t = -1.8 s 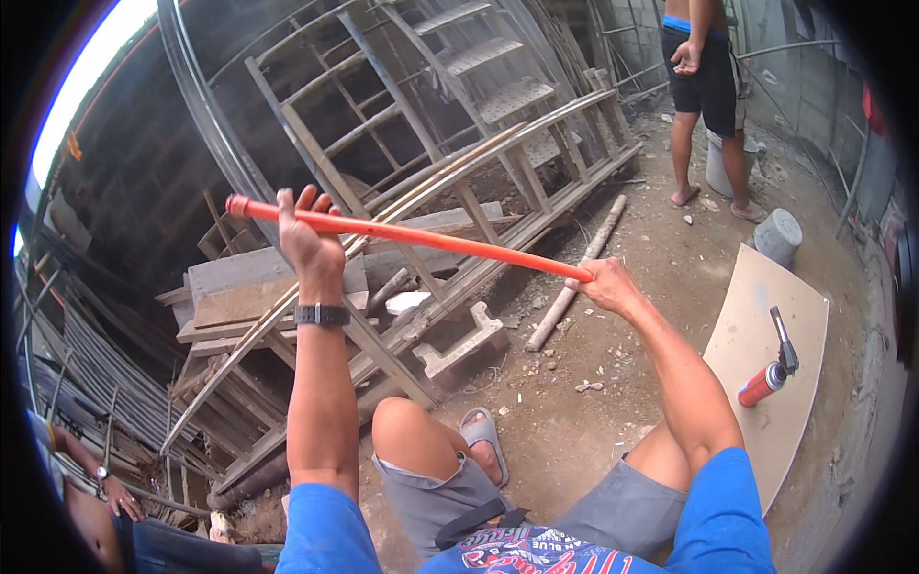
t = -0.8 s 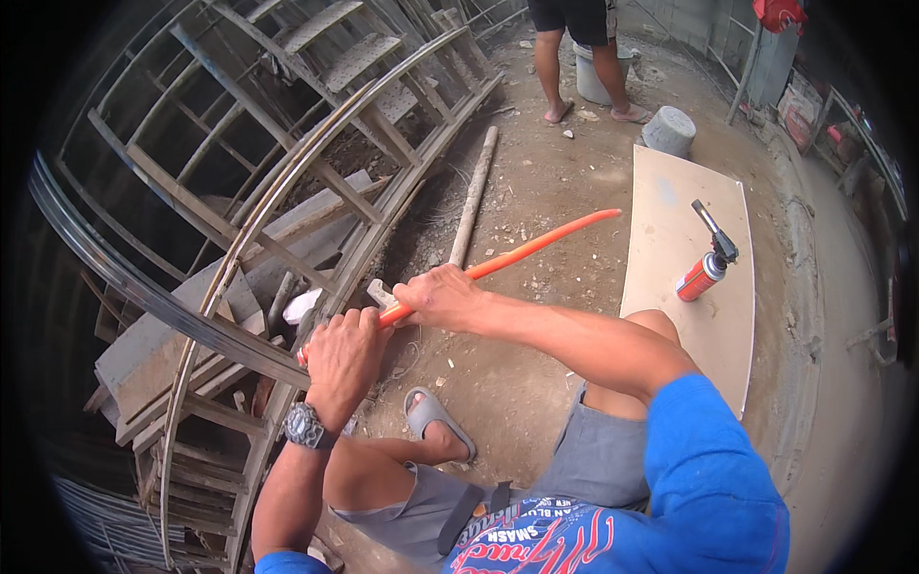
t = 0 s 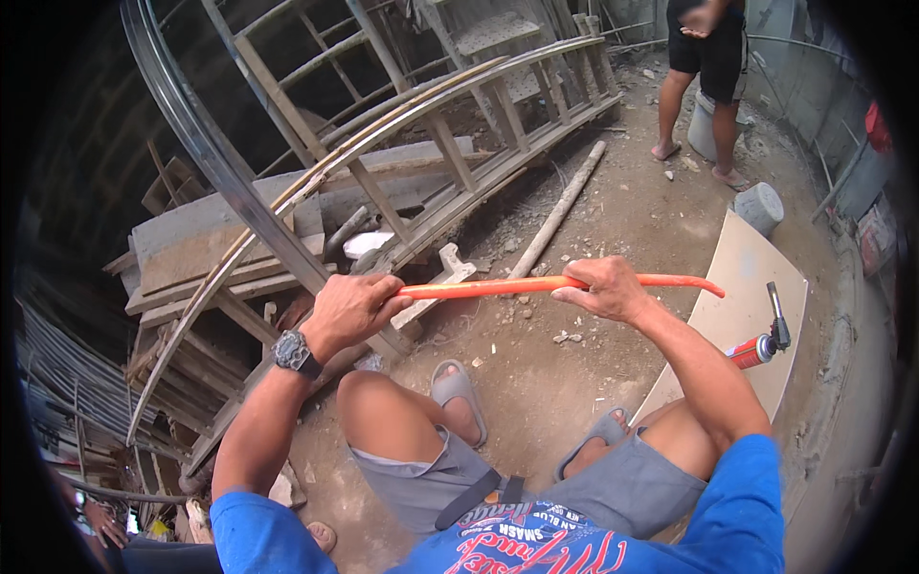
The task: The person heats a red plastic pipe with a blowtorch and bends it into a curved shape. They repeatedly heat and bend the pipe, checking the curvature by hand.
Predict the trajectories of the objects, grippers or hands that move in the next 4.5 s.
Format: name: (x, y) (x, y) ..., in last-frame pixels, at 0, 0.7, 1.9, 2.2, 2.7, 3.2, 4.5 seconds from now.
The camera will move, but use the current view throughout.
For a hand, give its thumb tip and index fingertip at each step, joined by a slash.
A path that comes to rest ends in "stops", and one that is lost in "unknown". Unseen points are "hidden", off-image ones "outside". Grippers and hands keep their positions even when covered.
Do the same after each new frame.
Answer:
red-orange plastic pipe: (528, 284) (561, 283) (520, 280) (511, 284) (516, 284) (537, 324) (573, 254)
left hand: (404, 302)/(394, 290) (453, 297)/(430, 287) (474, 304)/(457, 293) (512, 290)/(498, 284) (491, 303)/(476, 289) (510, 342)/(491, 329) (543, 281)/(533, 274)
right hand: (555, 299)/(578, 286) (549, 293)/(567, 285) (586, 285)/(596, 275) (574, 283)/(593, 271) (587, 274)/(607, 258) (618, 298)/(645, 295) (619, 216)/(612, 216)

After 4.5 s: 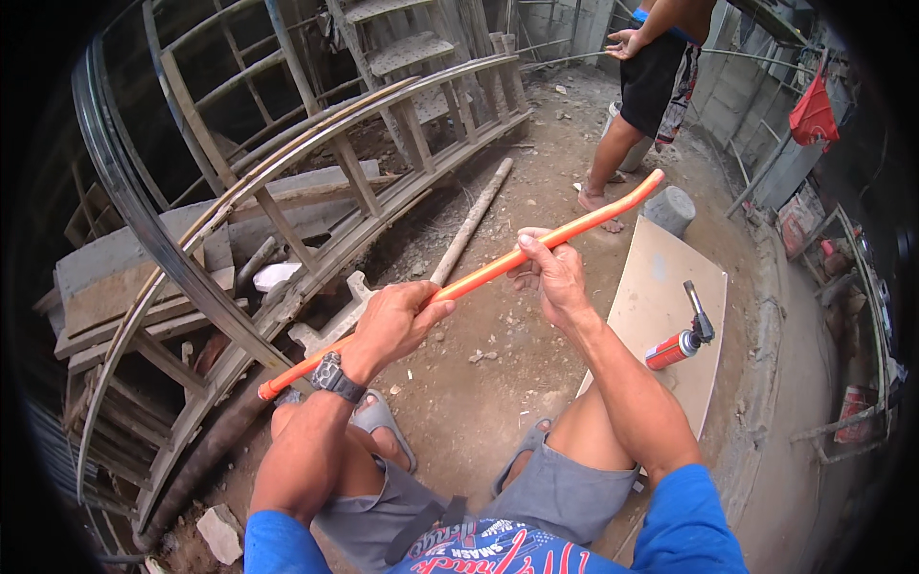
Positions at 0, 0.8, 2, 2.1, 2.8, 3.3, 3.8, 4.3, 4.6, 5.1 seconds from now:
red-orange plastic pipe: (481, 276) (454, 304) (449, 302) (454, 297) (525, 311) (418, 315) (402, 321) (445, 286) (450, 286) (405, 284)
left hand: (452, 305)/(441, 298) (450, 324)/(441, 304) (435, 314)/(407, 304) (423, 314)/(397, 302) (421, 333)/(400, 320) (265, 366)/(247, 358) (280, 364)/(261, 358) (354, 321)/(328, 318) (354, 324)/(330, 319) (248, 321)/(246, 302)
right hand: (527, 234)/(520, 234) (467, 317)/(469, 291) (484, 303)/(501, 293) (494, 299)/(509, 289) (424, 315)/(428, 312) (529, 290)/(531, 286) (493, 307)/(506, 293) (395, 313)/(429, 296) (404, 313)/(433, 295) (470, 284)/(499, 273)

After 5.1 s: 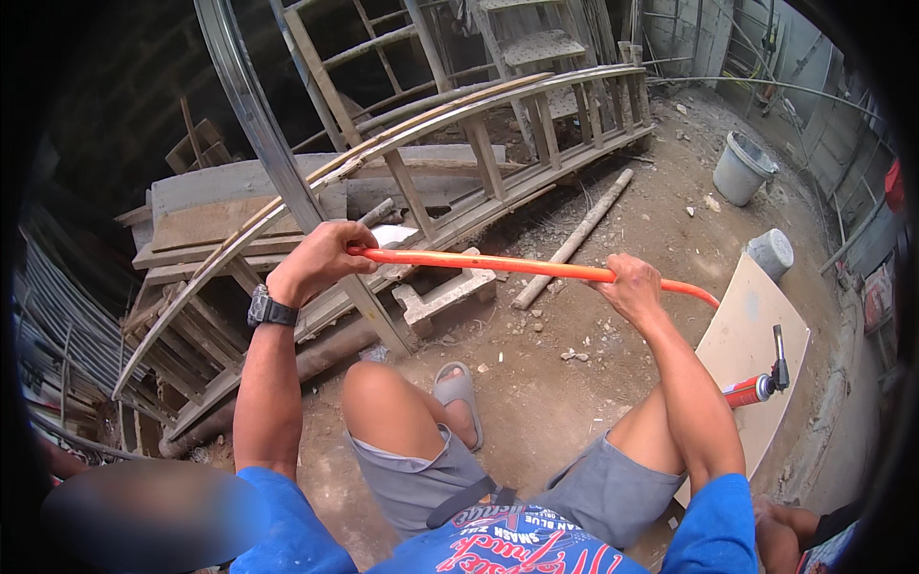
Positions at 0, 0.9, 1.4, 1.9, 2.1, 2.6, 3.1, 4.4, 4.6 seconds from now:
red-orange plastic pipe: (528, 267) (476, 244) (488, 272) (469, 208) (467, 199) (440, 194) (366, 206) (493, 259) (480, 260)
left hand: (367, 270)/(367, 251) (324, 200)/(366, 190) (264, 222)/(306, 213) (465, 188)/(477, 183) (450, 180)/(457, 165) (473, 182)/(499, 188) (371, 172)/(401, 192) (431, 215)/(434, 223) (438, 208)/(441, 217)
right hand: (585, 281)/(613, 276) (550, 297)/(573, 291) (608, 320)/(619, 315) (588, 289)/(601, 303) (621, 264)/(614, 306) (562, 299)/(577, 294) (611, 303)/(618, 298) (638, 309)/(648, 299) (652, 309)/(662, 304)

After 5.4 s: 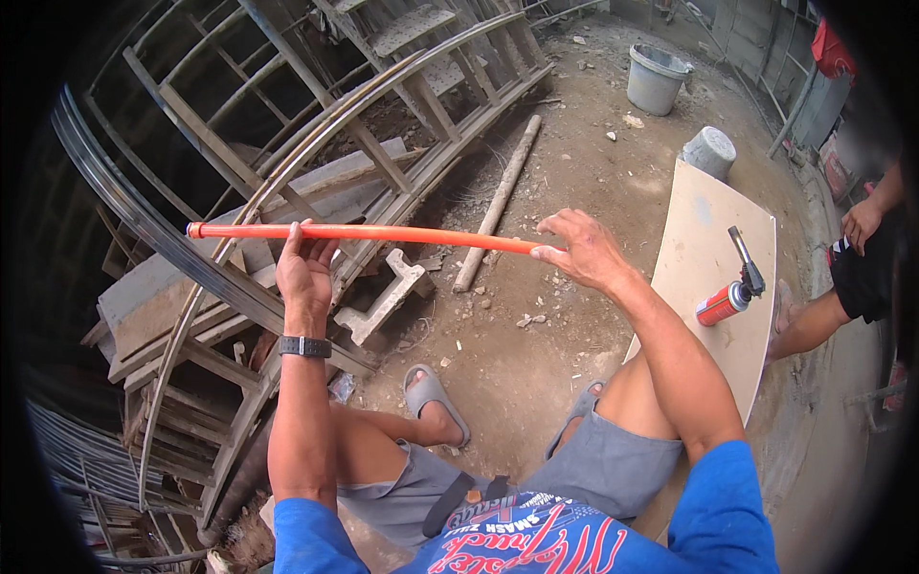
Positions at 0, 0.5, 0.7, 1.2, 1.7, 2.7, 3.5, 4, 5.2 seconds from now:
red-orange plastic pipe: (373, 232) (362, 235) (355, 236) (362, 231) (344, 232) (319, 222) (355, 206) (400, 197) (518, 337)
left hand: (294, 226)/(310, 222) (297, 223)/(314, 218) (296, 223)/(313, 217) (356, 223)/(364, 217) (337, 223)/(353, 217) (331, 206)/(356, 211) (381, 212)/(398, 200) (434, 232)/(430, 237) (520, 349)/(512, 351)
right hand: (539, 253)/(547, 232) (497, 278)/(513, 273) (488, 276)/(500, 279) (498, 265)/(499, 281) (495, 286)/(500, 292) (487, 360)/(490, 343) (500, 354)/(498, 338) (543, 250)/(533, 243) (699, 402)/(704, 392)

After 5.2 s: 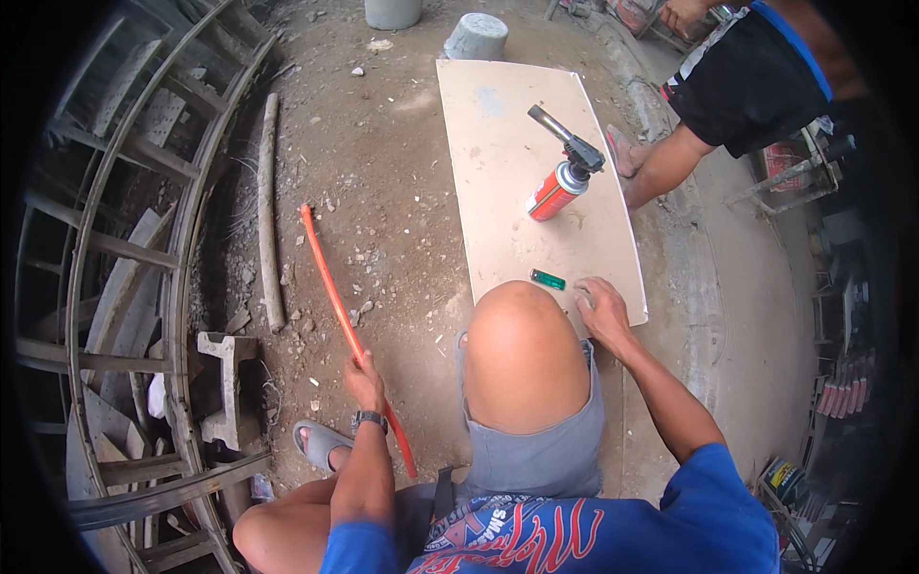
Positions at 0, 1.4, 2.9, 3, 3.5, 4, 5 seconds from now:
blowtorch with red gas canister: (561, 184) (561, 184) (250, 287) (244, 291) (206, 312) (199, 440) (198, 481)
small green lighter: (547, 280) (608, 125) hidden hidden (241, 273) (209, 388) hidden
left hand: (366, 351)/(361, 356) (311, 424)/(299, 405) (286, 346)/(221, 288) (277, 341)/(211, 290) (191, 362)/(146, 300) (151, 495)/(121, 428) (117, 517)/(119, 506)
right hand: (579, 300)/(578, 287) (580, 134)/(597, 121) (214, 271)/(246, 252) (212, 266)/(241, 255) (207, 199)/(220, 242) (183, 390)/(186, 391) (220, 522)/(206, 477)

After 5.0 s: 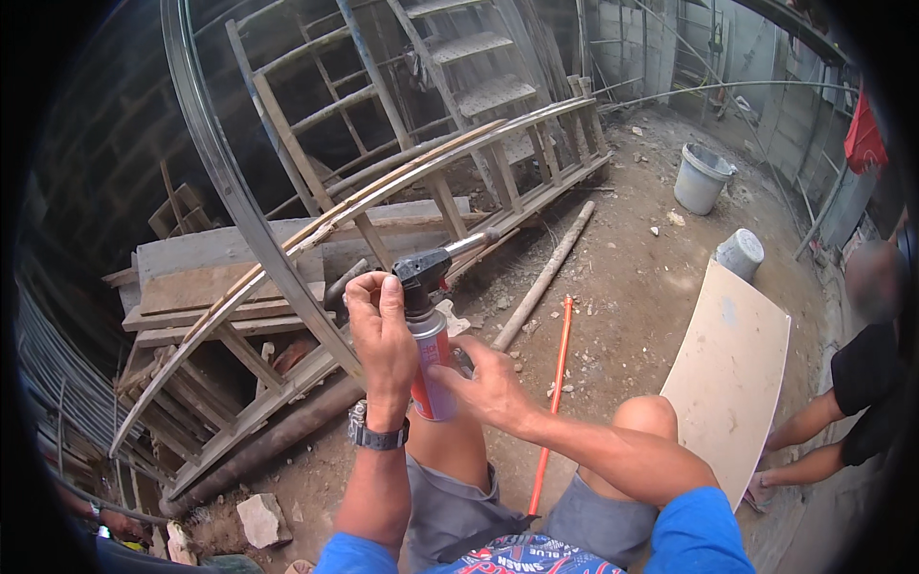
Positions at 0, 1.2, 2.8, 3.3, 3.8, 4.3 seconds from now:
blowtorch with red gas canister: (429, 344) (429, 348) (518, 372) (524, 388) (566, 354) (617, 344)
small green lighter: hidden (530, 278) hidden (691, 428) stops
left hand: (392, 280)/(391, 281) (379, 287)/(391, 297) (518, 309)/(514, 321) (523, 331)/(517, 341) (563, 291)/(555, 305) (567, 303)/(570, 309)
right hand: (435, 368)/(446, 347) (528, 246)/(518, 275) (700, 429)/(702, 426) (717, 361)/(717, 362) (560, 366)/(574, 324) (619, 300)/(621, 297)

